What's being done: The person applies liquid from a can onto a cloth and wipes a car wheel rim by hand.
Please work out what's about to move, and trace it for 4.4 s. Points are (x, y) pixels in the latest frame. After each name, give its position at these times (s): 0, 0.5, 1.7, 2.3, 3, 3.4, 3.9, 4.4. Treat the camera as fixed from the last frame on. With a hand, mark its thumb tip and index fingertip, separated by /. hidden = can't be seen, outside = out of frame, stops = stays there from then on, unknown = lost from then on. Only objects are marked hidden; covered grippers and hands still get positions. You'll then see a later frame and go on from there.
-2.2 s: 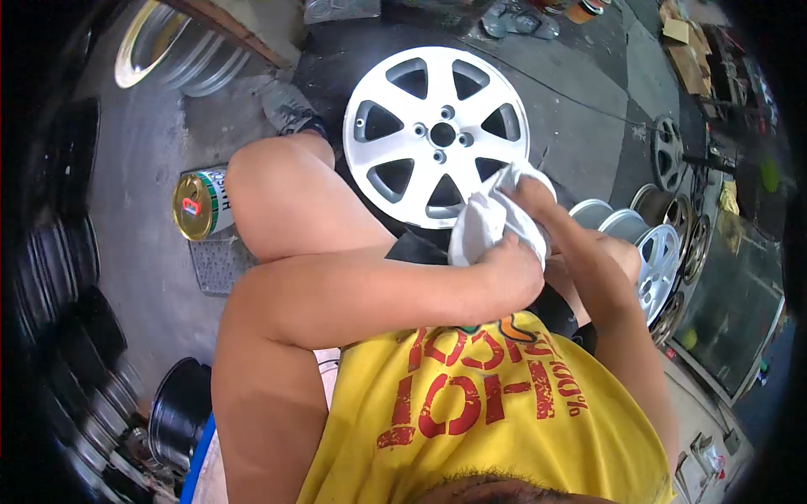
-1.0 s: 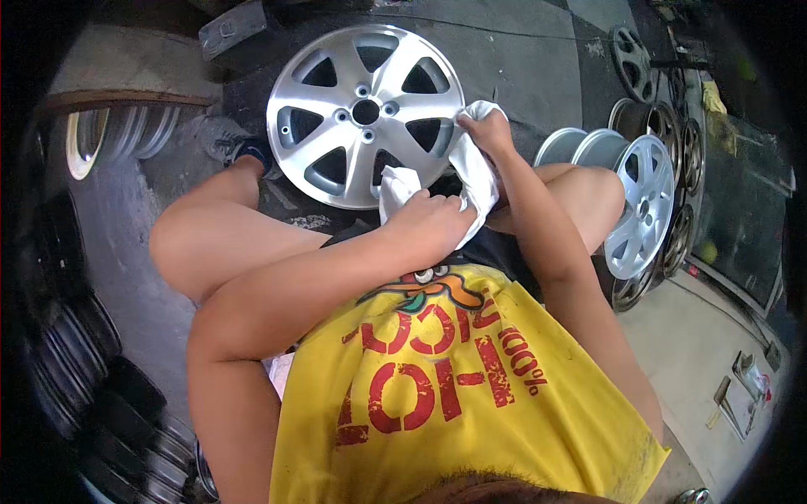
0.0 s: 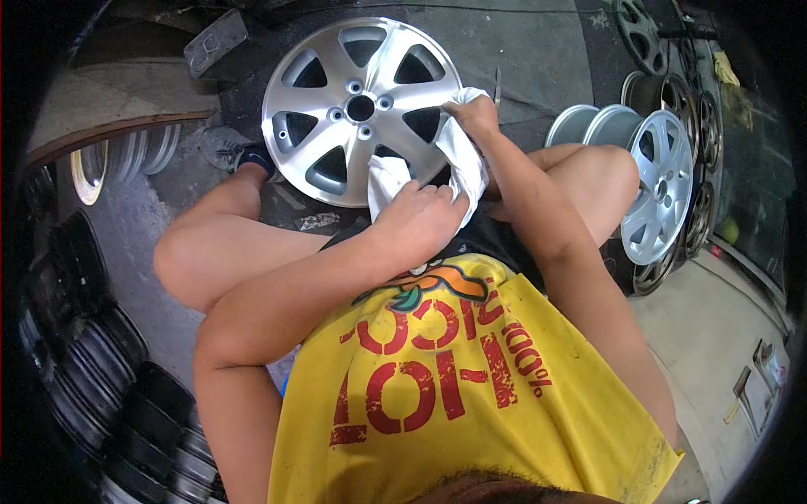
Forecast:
white cloth: (456, 161) (456, 161) (456, 161) (401, 180) (424, 212) (430, 209) stops
left hand: (443, 219)/(457, 201) (443, 220)/(456, 202) (444, 218)/(456, 201) (448, 242)/(455, 233) (459, 282)/(470, 267) (461, 275)/(470, 263) (467, 267)/(475, 257) (465, 263)/(475, 253)
right hand: (444, 107)/(460, 110) (443, 108)/(460, 111) (446, 108)/(466, 111) (407, 160)/(395, 140) (435, 213)/(432, 206) (454, 194)/(450, 189) (470, 183)/(460, 168) (458, 180)/(451, 163)

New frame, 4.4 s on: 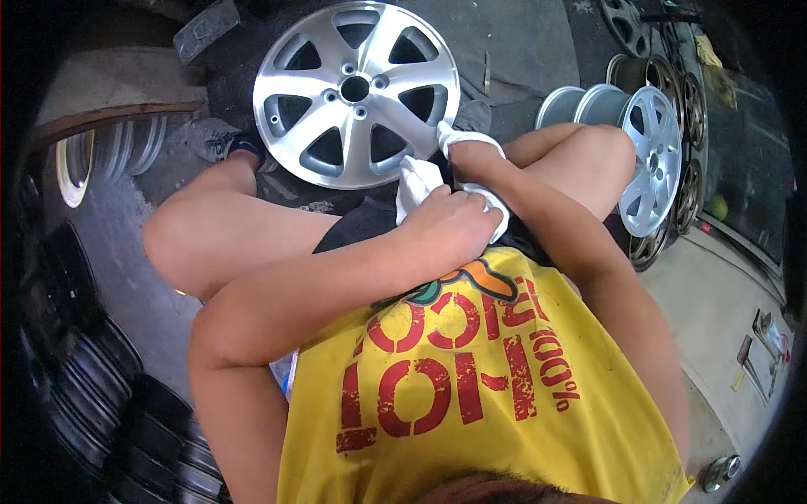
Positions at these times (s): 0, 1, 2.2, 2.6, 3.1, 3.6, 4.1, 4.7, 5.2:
white cloth: (429, 179) (424, 179) (450, 155) (453, 152) (452, 151) (456, 155) (457, 157) (457, 150) (479, 132)
left hand: (478, 230)/(486, 220) (474, 231)/(482, 221) (466, 217)/(469, 208) (462, 213)/(465, 204) (453, 208)/(459, 196) (452, 210)/(462, 196) (451, 210)/(461, 197) (452, 207)/(461, 194) (470, 249)/(473, 240)
right hand: (455, 157)/(447, 141) (449, 159)/(438, 144) (451, 122)/(455, 121) (447, 117)/(453, 111) (449, 119)/(454, 108) (448, 127)/(449, 116) (447, 127)/(447, 117) (453, 117)/(458, 108) (540, 38)/(479, 31)

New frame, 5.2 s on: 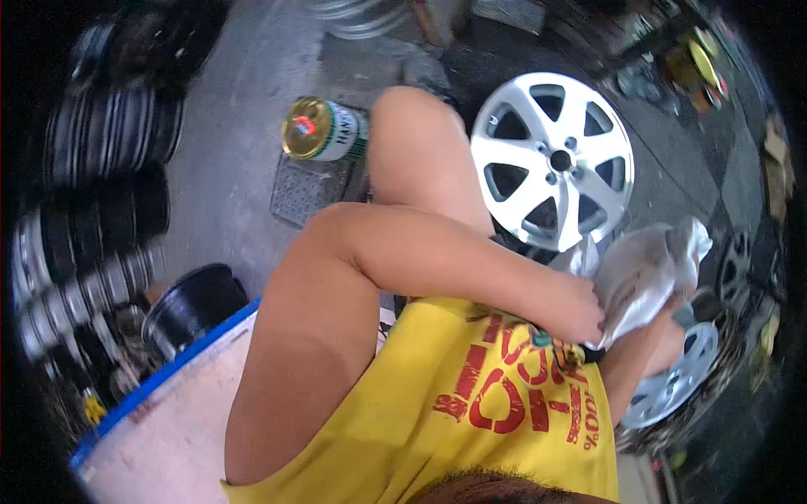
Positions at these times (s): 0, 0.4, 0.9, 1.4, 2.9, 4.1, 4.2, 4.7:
white cloth: (641, 275) (477, 219) (367, 203) (389, 204) (419, 171) (704, 294) (713, 279) (716, 262)
gold-topped green and white can: (324, 130) (324, 130) (322, 127) (327, 132) (231, 80) hidden hidden hidden
left hand: (575, 334)/(577, 330) (360, 138)/(375, 115) (315, 125)/(302, 125) (310, 124)/(303, 127) (267, 128)/(244, 120) (321, 29)/(323, 35) outside (515, 91)/(502, 106)
right hand: (705, 257)/(683, 223) (550, 143)/(465, 143) (317, 157)/(313, 127) (336, 154)/(355, 134) (351, 199)/(347, 189) (752, 314)/(754, 280) (754, 295)/(755, 264) (753, 261)/(754, 242)

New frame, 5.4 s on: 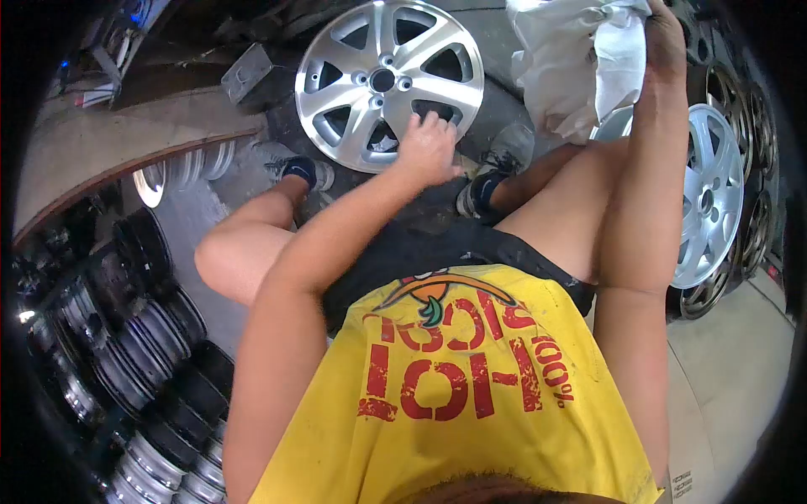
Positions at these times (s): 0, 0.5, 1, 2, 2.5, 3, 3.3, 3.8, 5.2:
white cloth: (580, 60) (556, 69) (451, 210) (398, 226) (398, 226) (396, 227) (397, 226) (395, 228) (444, 169)
silver seven-spoke wheel rim: (385, 82) (361, 102) stops
left hand: (458, 162)/(447, 131) (406, 181)/(407, 168) (462, 294)/(461, 240) (441, 276)/(429, 263) (450, 280)/(438, 263) (449, 277)/(440, 258) (446, 278)/(438, 258) (444, 283)/(435, 268) (388, 275)/(318, 203)
right hand: outside (587, 15)/outside (419, 162)/(387, 106) (428, 199)/(431, 193) (417, 206)/(421, 199) (422, 206)/(425, 199) (438, 202)/(439, 194) (406, 210)/(412, 202) (488, 85)/(443, 74)

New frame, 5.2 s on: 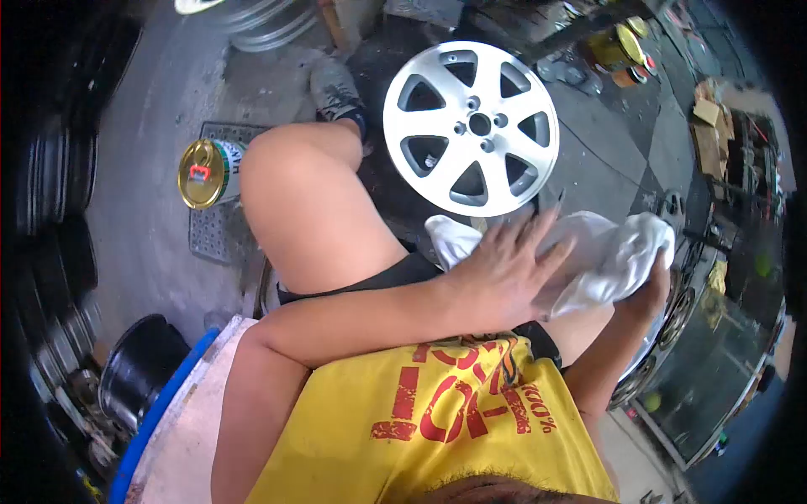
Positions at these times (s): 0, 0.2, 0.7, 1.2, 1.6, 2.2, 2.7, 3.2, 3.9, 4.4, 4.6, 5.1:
white cloth: (590, 258) (571, 301) (550, 269) (588, 272) (480, 244) (453, 233) (473, 240) (469, 236) (578, 266) (573, 294) (576, 297) (513, 263)
left hand: (540, 310)/(572, 232) (561, 346)/(608, 272) (520, 160)/(547, 128) (544, 347)/(542, 328) (514, 319)/(508, 310) (497, 314)/(494, 305) (504, 309)/(500, 301) (501, 307)/(496, 299) (546, 321)/(551, 304) (567, 289)/(587, 261) (562, 314)/(583, 307) (552, 359)/(580, 363)
right hand: (664, 256)/(643, 224) (574, 339)/(570, 305) (570, 380)/(557, 362) (598, 244)/(604, 226) (466, 242)/(463, 223) (443, 228)/(439, 206) (456, 230)/(454, 213) (455, 228)/(450, 210) (619, 272)/(597, 259) (605, 285)/(600, 278) (593, 288)/(592, 296) (554, 265)/(533, 255)

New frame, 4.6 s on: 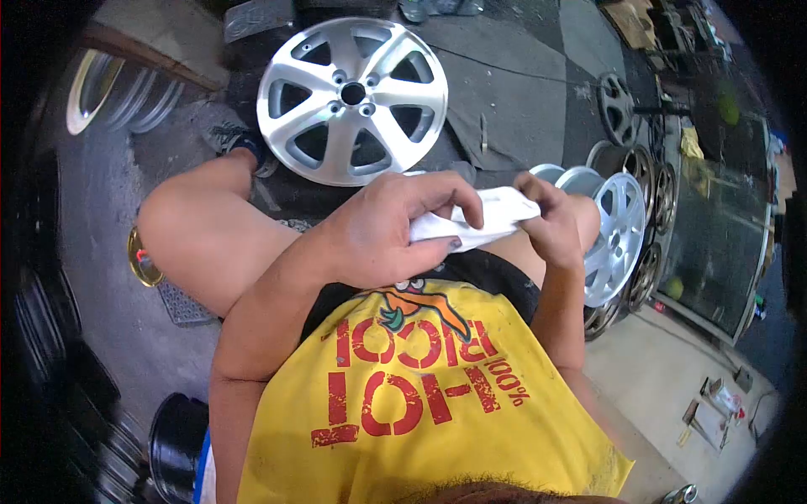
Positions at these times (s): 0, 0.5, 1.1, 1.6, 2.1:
white cloth: (479, 217) (392, 211) (401, 224) (469, 208) (520, 217)
left hand: (439, 245)/(465, 227) (459, 299)/(495, 294) (441, 321)/(473, 317) (469, 246)/(486, 193) (498, 302)/(511, 193)
right hand: (512, 198)/(518, 208) (455, 192)/(436, 193) (439, 233)/(426, 222) (531, 261)/(526, 256) (626, 240)/(594, 160)

